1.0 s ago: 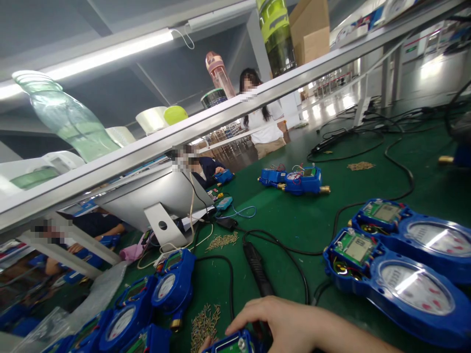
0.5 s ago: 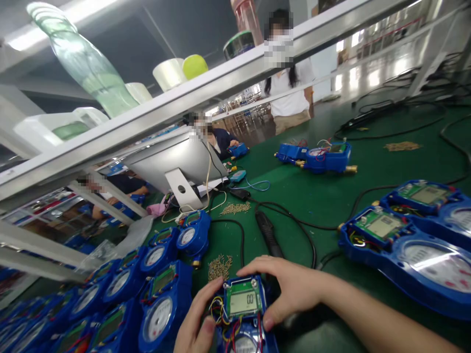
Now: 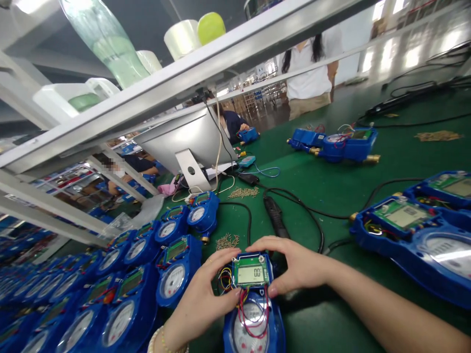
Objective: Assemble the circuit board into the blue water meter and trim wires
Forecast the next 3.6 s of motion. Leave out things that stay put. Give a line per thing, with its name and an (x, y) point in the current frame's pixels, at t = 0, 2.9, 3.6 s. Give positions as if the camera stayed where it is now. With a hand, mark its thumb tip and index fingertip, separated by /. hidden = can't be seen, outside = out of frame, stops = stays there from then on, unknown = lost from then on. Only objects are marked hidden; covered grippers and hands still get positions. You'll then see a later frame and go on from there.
green LCD circuit board in blue holder: (251, 271) (193, 317) (245, 259)
left hand: (240, 286)/(241, 253) (189, 327)/(193, 314) (222, 250)/(237, 253)
right hand: (272, 302)/(247, 252) (271, 298)/(249, 253) (255, 269)/(251, 257)

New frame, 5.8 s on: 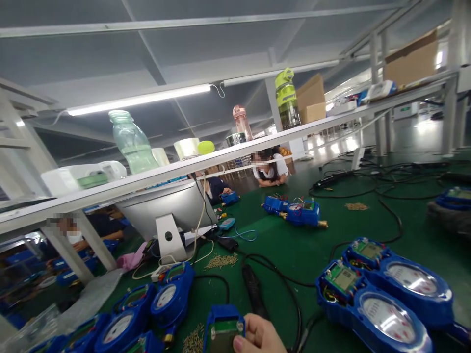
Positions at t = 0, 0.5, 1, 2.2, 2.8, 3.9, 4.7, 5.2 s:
green LCD circuit board in blue holder: hidden (223, 338) (221, 339) (222, 339) (221, 342) (223, 343) (220, 352) outside

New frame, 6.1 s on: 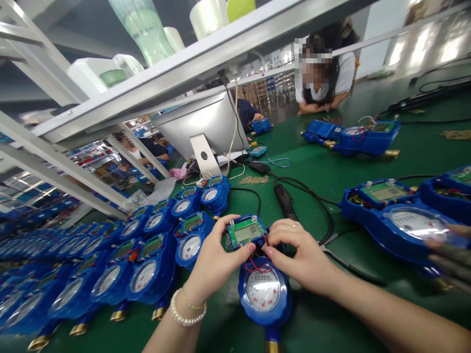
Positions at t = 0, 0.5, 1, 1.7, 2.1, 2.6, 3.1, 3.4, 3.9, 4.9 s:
green LCD circuit board in blue holder: (246, 232) (249, 230) (269, 245) (277, 269) (274, 268) (252, 265) (252, 306) (253, 311) (251, 301) (233, 227)
left hand: (252, 243)/(239, 218) (248, 250)/(250, 211) (242, 258)/(241, 230) (226, 279)/(229, 280) (242, 248)/(246, 241) (244, 288)/(235, 254) (241, 326)/(245, 288) (241, 317)/(248, 293) (241, 310)/(247, 283) (232, 225)/(241, 220)
right hand: (267, 248)/(270, 253) (272, 271)/(275, 280) (285, 249)/(271, 241) (291, 278)/(278, 267) (275, 263)/(274, 257) (252, 240)/(259, 253) (242, 253)/(229, 234) (237, 251)/(240, 246) (236, 230)/(245, 225) (266, 242)/(263, 235)

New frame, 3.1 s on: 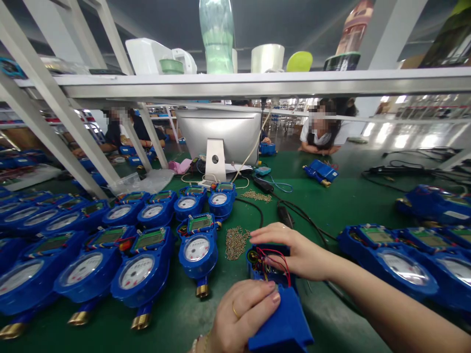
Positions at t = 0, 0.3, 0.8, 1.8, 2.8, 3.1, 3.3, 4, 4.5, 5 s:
green LCD circuit board in blue holder: (281, 319) (281, 325) (281, 314) (258, 237) (251, 250) (248, 245) (246, 246) (243, 248) stops
metal cutting pliers: (337, 292) (337, 292) (337, 292) (337, 292) (323, 300) (335, 311) (354, 311) (296, 268) (291, 269) (288, 266)
left hand: (268, 339)/(275, 299) (265, 331)/(277, 305) (268, 322)/(277, 295) (260, 234)/(264, 232) (260, 250)/(259, 235) (258, 244)/(255, 232) (256, 246)/(250, 233) (252, 249)/(247, 233) (249, 250)/(251, 242) (248, 248)/(255, 245)
right hand: (269, 264)/(255, 243) (271, 261)/(268, 257) (265, 240)/(267, 238) (290, 258)/(285, 250) (332, 318)/(332, 299) (347, 328)/(344, 299) (361, 333)/(355, 304) (304, 290)/(305, 257) (302, 291)/(301, 258) (301, 289)/(298, 257)

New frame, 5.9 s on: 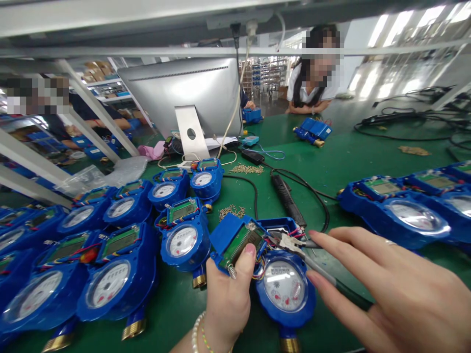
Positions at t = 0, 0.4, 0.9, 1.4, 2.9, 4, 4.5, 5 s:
left hand: (250, 243)/(245, 225) (250, 244)/(246, 226) (250, 243)/(247, 230) (248, 241)/(245, 230) (257, 246)/(260, 248) (253, 243)/(246, 226) (252, 239)/(236, 218) (255, 239)/(242, 220)
right hand: (321, 273)/(312, 235) (318, 275)/(308, 239) (313, 271)/(303, 239) (317, 269)/(307, 235) (319, 273)/(309, 238) (320, 272)/(310, 236) (317, 271)/(308, 238) (315, 273)/(305, 242)

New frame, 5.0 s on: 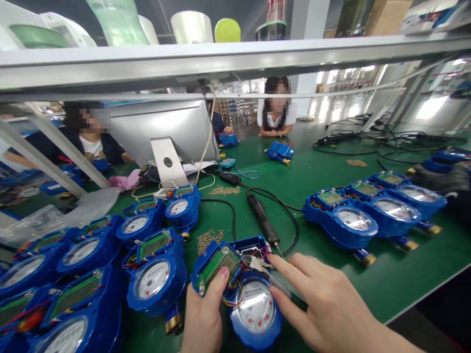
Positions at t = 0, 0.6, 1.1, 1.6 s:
metal cutting pliers: (265, 268) (265, 266) (272, 274) (265, 268)
right hand: (277, 286)/(267, 257) (276, 283)/(266, 251) (275, 278)/(269, 298) (279, 285)/(263, 254)

